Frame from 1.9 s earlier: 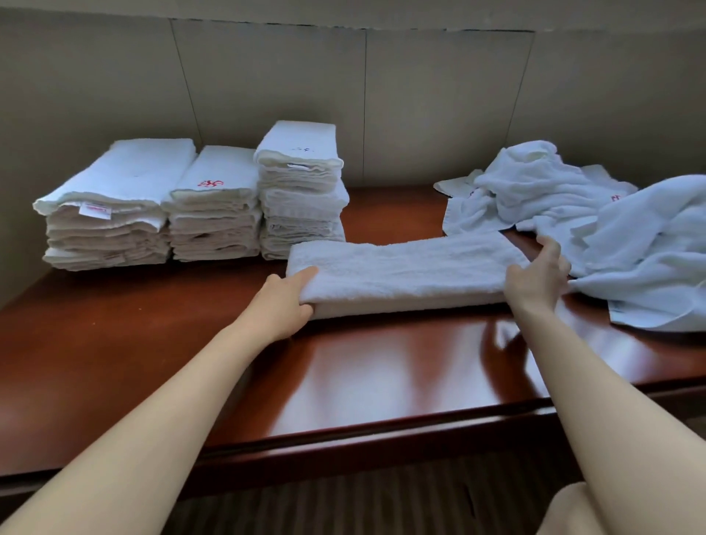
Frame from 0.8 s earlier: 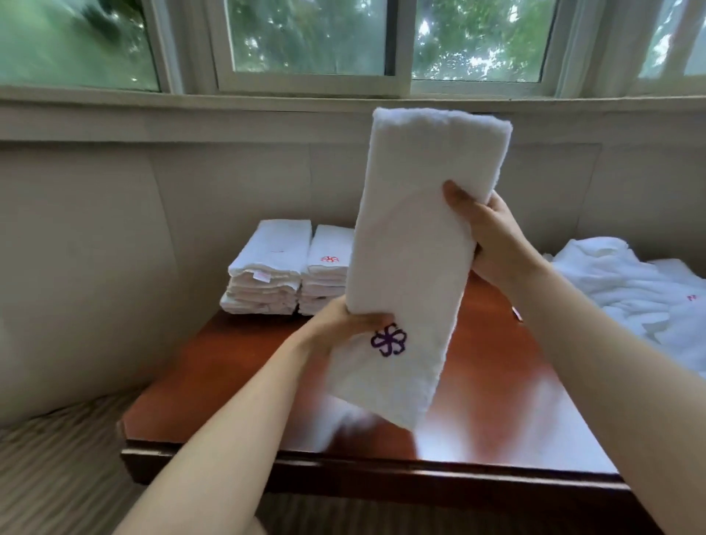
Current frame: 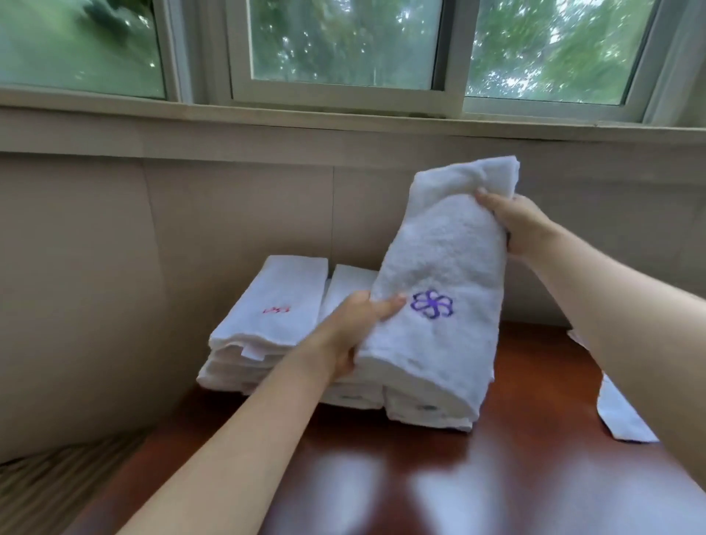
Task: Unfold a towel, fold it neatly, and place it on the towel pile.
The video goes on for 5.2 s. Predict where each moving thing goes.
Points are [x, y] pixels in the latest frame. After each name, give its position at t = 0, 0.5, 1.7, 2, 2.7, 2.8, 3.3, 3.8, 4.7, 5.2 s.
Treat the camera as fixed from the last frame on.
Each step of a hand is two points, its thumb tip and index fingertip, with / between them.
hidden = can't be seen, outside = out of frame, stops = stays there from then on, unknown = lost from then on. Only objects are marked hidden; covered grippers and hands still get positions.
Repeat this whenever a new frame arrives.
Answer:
white towel with thin red flower: [694, 349] [694, 349] [694, 349] [694, 349] [694, 349] [694, 349] [605, 366] [656, 380] [465, 482] [369, 474]
white towel with bold red pinwheel: [623, 410] hidden [654, 402] [674, 421] [622, 513] [626, 527] [681, 494] stops
left hand: [407, 298]/[418, 306] [440, 296]/[445, 298] [653, 441]/[646, 421] [666, 465]/[660, 471] [602, 503]/[575, 501] [633, 468]/[608, 433] [690, 436]/[705, 418] [705, 377]/outside outside [347, 486]/[338, 460]
right hand: [476, 179]/[467, 192] [447, 285]/[452, 285] outside outside outside outside outside outside outside/[395, 531] outside

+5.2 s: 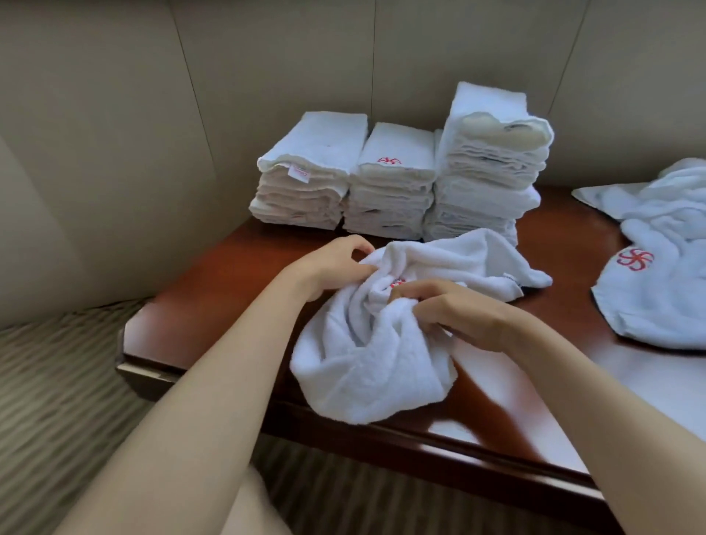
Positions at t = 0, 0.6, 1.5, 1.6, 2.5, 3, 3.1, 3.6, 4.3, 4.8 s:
white towel with thin red flower: [403, 314] [421, 310] [414, 382] [391, 354] [374, 356] [407, 358] [401, 362] [407, 370] [386, 361] [405, 343]
left hand: [387, 269]/[378, 259] [297, 276]/[314, 276] [244, 259]/[252, 241] [171, 258]/[168, 226] [480, 323]/[470, 285] [524, 343]/[515, 299] [534, 357]/[528, 310] [370, 276]/[355, 251] [297, 239]/[285, 226] [255, 224]/[269, 219]
right hand: [400, 324]/[381, 326] [582, 289]/[592, 305] [428, 279]/[428, 285] [468, 262]/[470, 253] [577, 314]/[584, 302] [699, 343]/[696, 320] [646, 322]/[640, 294] [483, 299]/[512, 284] [448, 275]/[452, 252] [310, 266]/[316, 255]

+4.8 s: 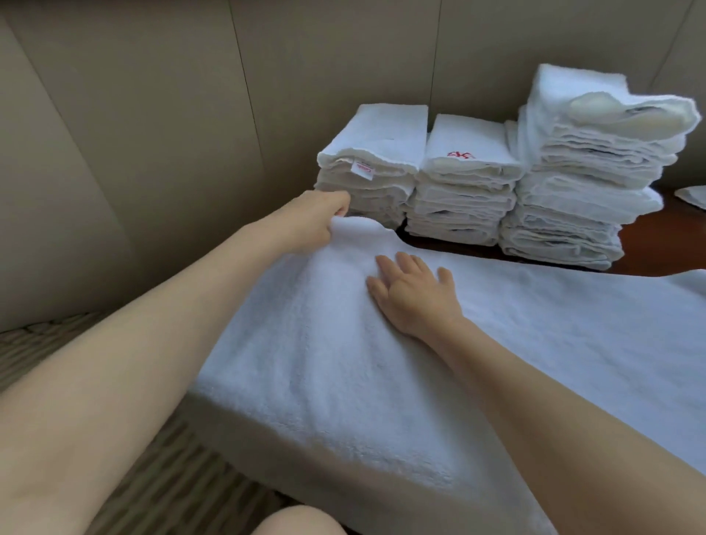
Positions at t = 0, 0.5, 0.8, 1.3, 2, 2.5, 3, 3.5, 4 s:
white towel with thin red flower: [485, 370] [473, 366] [456, 377] [506, 380] [503, 385] [500, 384] [497, 380] [493, 360] [507, 373]
left hand: [316, 225]/[332, 220] [335, 259]/[338, 222] [597, 320]/[586, 284] outside outside [456, 265]/[458, 255] [421, 269]/[424, 250] [378, 219]/[365, 208] [303, 258]/[322, 241]
right hand: [374, 274]/[377, 261] [388, 248]/[390, 232] outside outside outside [657, 303]/[622, 284] [650, 299]/[621, 282] outside outside

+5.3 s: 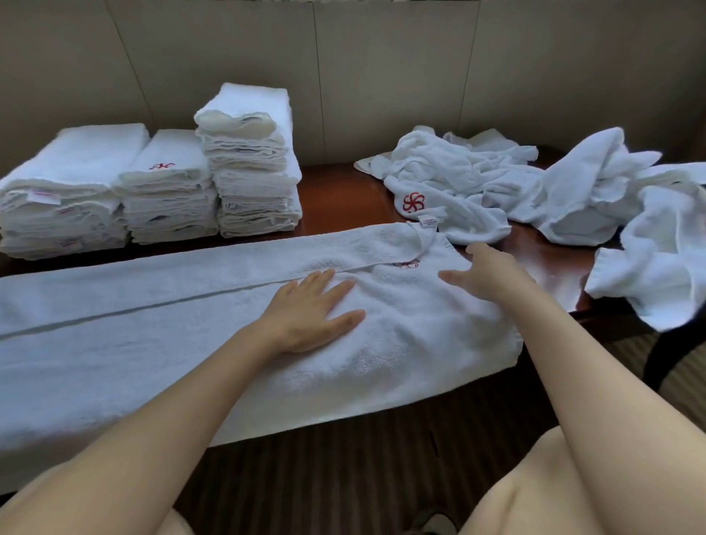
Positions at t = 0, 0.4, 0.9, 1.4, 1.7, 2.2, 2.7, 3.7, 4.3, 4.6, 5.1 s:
white towel with thin red flower: [226, 325] [231, 327] [237, 323] [239, 327] [240, 326] [241, 325] [242, 335] [230, 331] [234, 335] [248, 326] [265, 325]
left hand: [362, 314]/[354, 278] [340, 274]/[330, 248] [311, 284]/[305, 257] [299, 279]/[296, 257] [262, 276]/[263, 271] [255, 281]/[270, 274] [249, 278]/[273, 261] outside [167, 292]/[160, 271] [165, 284]/[158, 275] [234, 263]/[217, 244]
right hand: [440, 274]/[468, 259] [412, 260]/[418, 238] [357, 264]/[369, 251] [367, 260]/[377, 246] [390, 268]/[395, 246] [436, 241]/[428, 244] [435, 258]/[422, 251] [152, 305]/[148, 307] [235, 278]/[248, 262] [301, 266]/[319, 253] [342, 242]/[362, 229]

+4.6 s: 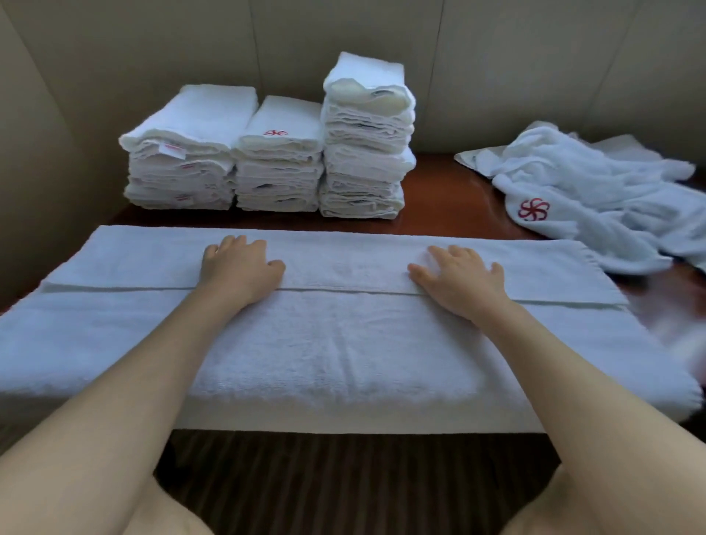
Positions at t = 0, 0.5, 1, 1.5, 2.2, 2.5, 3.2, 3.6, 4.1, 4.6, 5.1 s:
white towel with thin red flower: [342, 314] [355, 315] [354, 309] [342, 314] [344, 297] [340, 284] [343, 261] [355, 264] [360, 255] [353, 261] [350, 258]
left hand: [271, 256]/[261, 244] [337, 245]/[318, 222] [311, 248]/[299, 227] [185, 307]/[194, 311] [120, 271]/[146, 255] [11, 228]/[56, 224] [99, 226]/[101, 204] [348, 240]/[360, 232] [371, 204]/[376, 207] [380, 224]/[382, 229] [371, 218]/[362, 221]
right hand: [411, 262]/[426, 251] [454, 242]/[472, 231] [431, 238]/[446, 212] [182, 387]/[182, 361] [190, 338]/[236, 313] [276, 247]/[270, 242] [303, 222]/[297, 225] [384, 250]/[385, 252] [599, 232]/[588, 220] [584, 238]/[580, 237] [568, 234]/[558, 213]

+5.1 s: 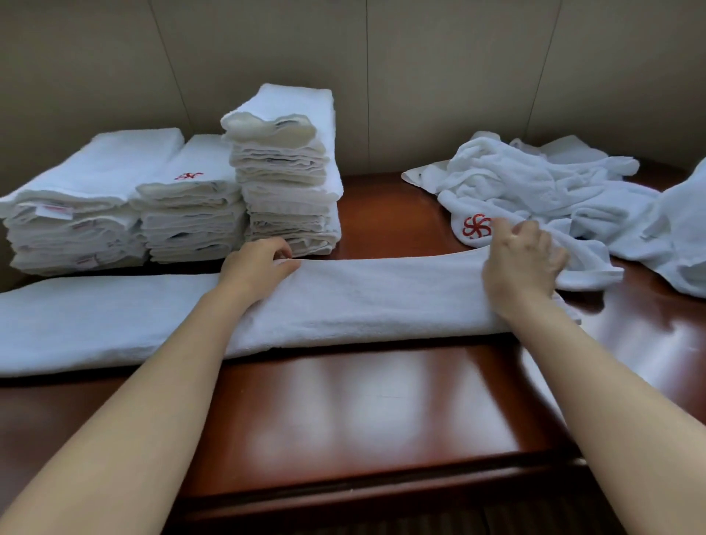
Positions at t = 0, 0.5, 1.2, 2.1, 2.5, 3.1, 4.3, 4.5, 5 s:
white towel with thin red flower: [276, 307] [291, 306] [280, 306] [278, 310] [286, 307] [281, 309] [389, 293] [401, 292] [415, 295]
left hand: [298, 257]/[290, 261] [185, 272]/[180, 277] [44, 311]/[26, 300] [11, 319]/outside outside outside [309, 282]/[308, 256] [306, 270]/[306, 250] [284, 268]/[276, 255]
right hand: [510, 253]/[498, 230] [259, 274]/[253, 268] [146, 302]/[163, 294] [221, 305]/[237, 291] [112, 364]/[131, 355] [114, 298]/[117, 321] [481, 277]/[504, 256] [502, 252]/[496, 225] [561, 281]/[571, 267]

